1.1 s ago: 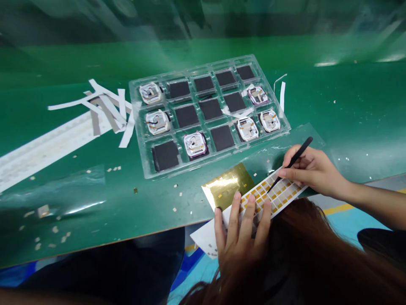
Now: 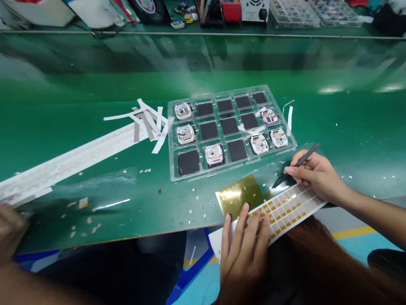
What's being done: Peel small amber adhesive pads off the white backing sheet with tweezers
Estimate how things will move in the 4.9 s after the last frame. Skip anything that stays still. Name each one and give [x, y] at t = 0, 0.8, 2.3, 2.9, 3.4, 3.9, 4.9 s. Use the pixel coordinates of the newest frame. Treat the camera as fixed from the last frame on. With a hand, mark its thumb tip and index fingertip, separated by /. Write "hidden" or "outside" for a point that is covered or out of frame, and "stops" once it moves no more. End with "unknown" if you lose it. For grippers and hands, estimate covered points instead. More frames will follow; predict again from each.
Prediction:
black tweezers: [296, 166] [296, 167] hidden hidden [315, 156] [305, 172] [302, 170]
white backing sheet with amber pads: [270, 218] [270, 218] [265, 218] [267, 214] [268, 210] [263, 214] [260, 214]
left hand: [261, 239]/[269, 221] [263, 236]/[270, 220] [293, 234]/[281, 205] unknown

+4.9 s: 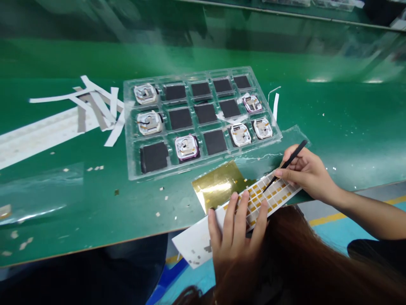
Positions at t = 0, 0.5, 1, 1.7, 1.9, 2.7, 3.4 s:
black tweezers: [286, 164] [287, 165] [287, 166] [295, 162] [286, 153] [281, 154] [280, 154]
right hand: [272, 176]/[286, 161] [273, 176]/[288, 162] [274, 178]/[289, 164] [285, 167]/[298, 156] [277, 162]/[292, 149] [269, 161]/[284, 149] [268, 162]/[283, 149]

